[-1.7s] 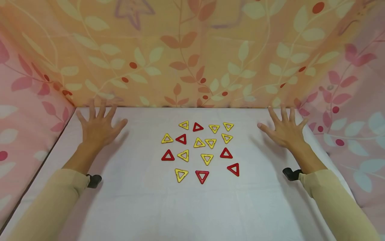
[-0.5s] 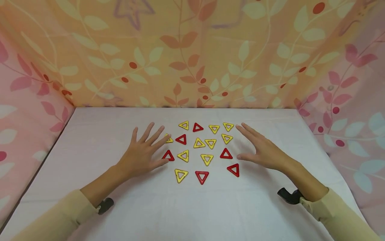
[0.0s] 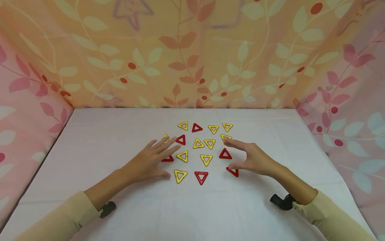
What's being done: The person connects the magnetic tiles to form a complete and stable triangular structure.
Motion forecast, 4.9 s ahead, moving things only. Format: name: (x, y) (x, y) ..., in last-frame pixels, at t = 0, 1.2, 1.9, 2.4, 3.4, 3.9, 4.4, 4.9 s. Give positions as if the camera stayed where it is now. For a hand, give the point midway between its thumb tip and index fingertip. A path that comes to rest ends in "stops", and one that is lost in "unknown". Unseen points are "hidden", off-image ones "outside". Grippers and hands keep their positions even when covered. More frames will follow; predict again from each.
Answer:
yellow triangular magnetic tile: (180, 175) (180, 175) (182, 176) (184, 176) (187, 177) stops
left hand: (174, 163) (179, 174) (183, 173) (185, 173) (189, 172) (190, 172) (190, 171) (193, 168)
right hand: (226, 155) (207, 175) (203, 176) (201, 176) (196, 179) stops

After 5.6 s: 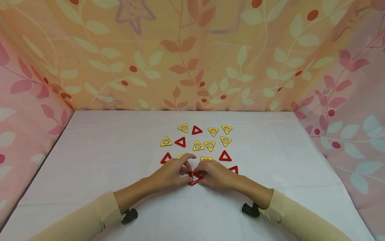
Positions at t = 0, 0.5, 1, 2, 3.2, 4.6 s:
yellow triangular magnetic tile: (206, 159) (206, 159) (204, 164) (200, 170) (198, 171) (196, 173)
right hand: (194, 180) (206, 160) (202, 163) (198, 168) (198, 171) (195, 175)

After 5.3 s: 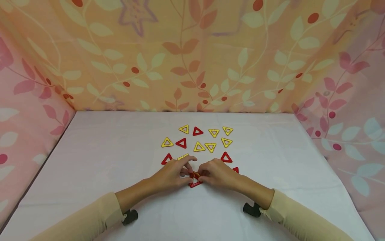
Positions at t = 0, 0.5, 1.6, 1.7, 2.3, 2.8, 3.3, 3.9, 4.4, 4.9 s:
red triangular magnetic tile: (236, 171) (236, 171) (236, 171) (236, 171) (236, 171) (236, 171) (231, 172) (220, 175) (213, 176) (209, 178)
right hand: (196, 180) (195, 181) (194, 176) (195, 174) (221, 165) (237, 171) (231, 172) (220, 176) (213, 177) (208, 178)

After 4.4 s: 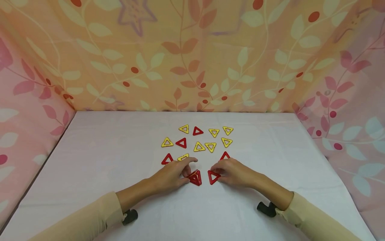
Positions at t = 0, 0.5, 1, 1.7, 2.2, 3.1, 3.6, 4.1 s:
red triangular magnetic tile: (213, 177) (209, 178) (208, 177) (207, 177) (205, 178) (204, 177) stops
right hand: (213, 178) (208, 178) (208, 178) (207, 178) (206, 178) (204, 175) (202, 175) (199, 177)

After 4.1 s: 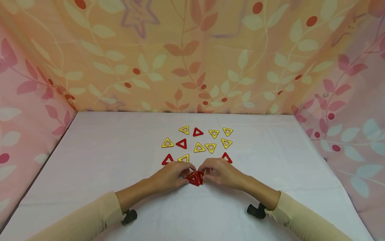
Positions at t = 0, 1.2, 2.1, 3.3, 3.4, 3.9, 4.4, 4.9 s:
yellow triangular magnetic tile: (199, 148) (199, 148) (199, 148) (199, 148) (199, 148) (199, 149) (199, 152) (201, 157)
left hand: (193, 178) (193, 179) (193, 178) (185, 158) stops
right hand: (199, 177) (196, 177) (198, 178) (200, 149) (199, 149) (197, 148) (198, 153) (200, 158)

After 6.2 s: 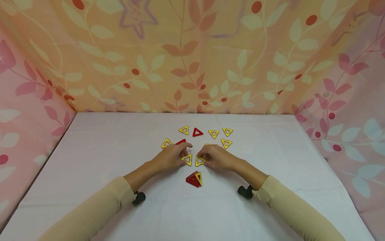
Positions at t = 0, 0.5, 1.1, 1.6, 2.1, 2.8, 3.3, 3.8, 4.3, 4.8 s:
right hand: (199, 162) (197, 161) (197, 162) (197, 161) (197, 161) (197, 161) (203, 156) (211, 148) (210, 148) (208, 150)

